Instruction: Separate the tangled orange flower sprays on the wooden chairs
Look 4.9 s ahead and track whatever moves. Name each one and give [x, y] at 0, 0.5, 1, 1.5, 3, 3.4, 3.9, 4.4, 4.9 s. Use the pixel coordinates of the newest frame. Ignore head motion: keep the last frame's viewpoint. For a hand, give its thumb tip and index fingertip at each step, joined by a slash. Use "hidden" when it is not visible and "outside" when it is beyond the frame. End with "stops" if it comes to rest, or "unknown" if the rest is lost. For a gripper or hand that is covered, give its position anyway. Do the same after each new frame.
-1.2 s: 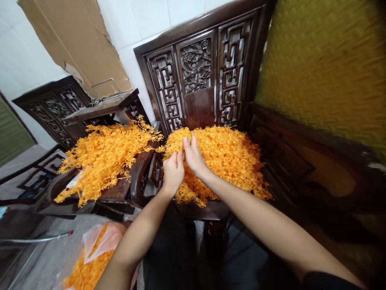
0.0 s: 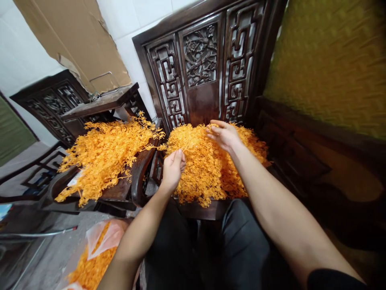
orange plastic flower spray: [187, 147] [187, 145] [194, 148] [188, 143] [177, 140] [182, 141] [184, 144] [187, 144] [188, 147]
left hand: [183, 149]/[183, 160] [189, 152]/[191, 164] [192, 154]/[191, 167] [179, 146]/[179, 159] [172, 144]/[177, 152] [182, 148]/[185, 157] [185, 152]/[184, 164] [184, 150]/[180, 162] [184, 154]/[184, 166]

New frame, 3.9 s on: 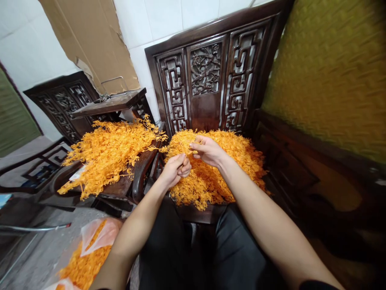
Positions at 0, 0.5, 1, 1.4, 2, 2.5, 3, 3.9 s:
orange plastic flower spray: [186, 147] [188, 147] [190, 150] [188, 146] [187, 150] [183, 145] [190, 143] [213, 140]
left hand: [186, 154]/[184, 165] [186, 152]/[181, 163] [185, 155]/[184, 167] [184, 153]/[183, 164] [182, 152]/[180, 164] [193, 150]/[179, 154] [187, 152]/[179, 155] [196, 155]/[187, 156]
right hand: [190, 146]/[197, 144] [188, 141]/[199, 142] [202, 140]/[212, 141] [197, 142]/[208, 142] [203, 139]/[211, 141] [197, 145]/[200, 150] [218, 143]/[219, 145] [224, 128]/[224, 134]

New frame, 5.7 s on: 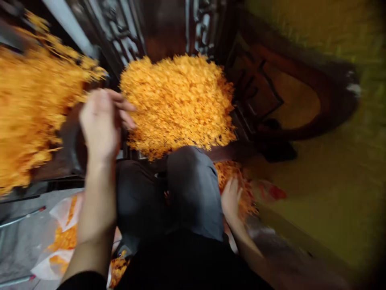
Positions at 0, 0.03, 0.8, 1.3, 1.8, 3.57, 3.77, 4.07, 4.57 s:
orange plastic flower spray: hidden hidden hidden [72, 88] [21, 76] hidden hidden outside [141, 22]
left hand: [112, 95]/[130, 101] [118, 96]/[131, 103] [67, 124]/[48, 91] [39, 107]/[41, 100] [24, 120]/[22, 107] [41, 147]/[7, 134] [22, 150]/[1, 144] unknown

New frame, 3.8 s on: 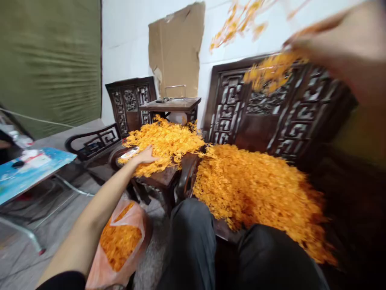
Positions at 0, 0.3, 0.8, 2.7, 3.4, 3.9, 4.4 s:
orange plastic flower spray: [271, 52] [278, 129] [284, 145] [253, 222] [284, 175] [282, 177] [258, 177]
left hand: [163, 155]/[155, 149] [186, 125]/[175, 126] [261, 146]/[253, 148] [223, 225]/[205, 235] [274, 182]/[265, 181] [270, 177]/[262, 164] [263, 157]/[252, 163]
right hand: [278, 42]/[283, 52] [279, 112]/[280, 116] [297, 156]/[302, 127] [315, 252]/[289, 256] [277, 168]/[260, 176] [276, 174]/[269, 185] [250, 185]/[252, 196]

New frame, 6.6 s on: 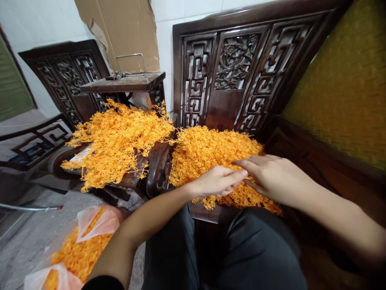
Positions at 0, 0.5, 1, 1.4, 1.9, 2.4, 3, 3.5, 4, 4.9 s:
orange plastic flower spray: [244, 179] [215, 150] [220, 147] [221, 153] [215, 149] [221, 154] [224, 154] [216, 154] [217, 160] [216, 149]
left hand: [250, 174]/[232, 187] [213, 144]/[211, 157] [222, 149]/[216, 162] [222, 155]/[216, 168] [212, 152]/[209, 162] [225, 163]/[214, 173] [221, 158]/[214, 169] [211, 158]/[207, 168] [219, 166]/[211, 175] [212, 152]/[209, 163]
right hand: [248, 176]/[236, 168] [214, 152]/[229, 119] [225, 136]/[225, 143] [242, 131]/[242, 139] [231, 142]/[227, 137] [218, 142]/[229, 153] [224, 130]/[229, 143] [235, 134]/[232, 141] [213, 158]/[206, 155] [230, 139]/[226, 135]

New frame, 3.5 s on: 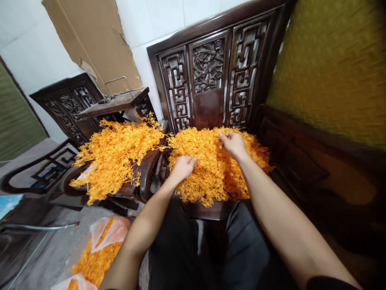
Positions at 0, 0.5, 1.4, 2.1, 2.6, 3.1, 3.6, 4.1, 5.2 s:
orange plastic flower spray: [201, 153] [201, 159] [200, 149] [198, 143] [190, 146] [196, 145] [199, 147] stops
left hand: [197, 157]/[195, 168] [204, 164]/[199, 174] [196, 153]/[196, 163] [195, 149]/[196, 159] [183, 147]/[186, 157] [191, 152]/[192, 161] [192, 154]/[192, 164] stops
right hand: [218, 131]/[218, 138] [196, 158]/[191, 156] [213, 137]/[211, 134] [204, 133]/[207, 132] [217, 130]/[218, 132] [208, 135]/[207, 134] [218, 131]/[216, 130] [208, 140]/[205, 138] [218, 130]/[217, 132]

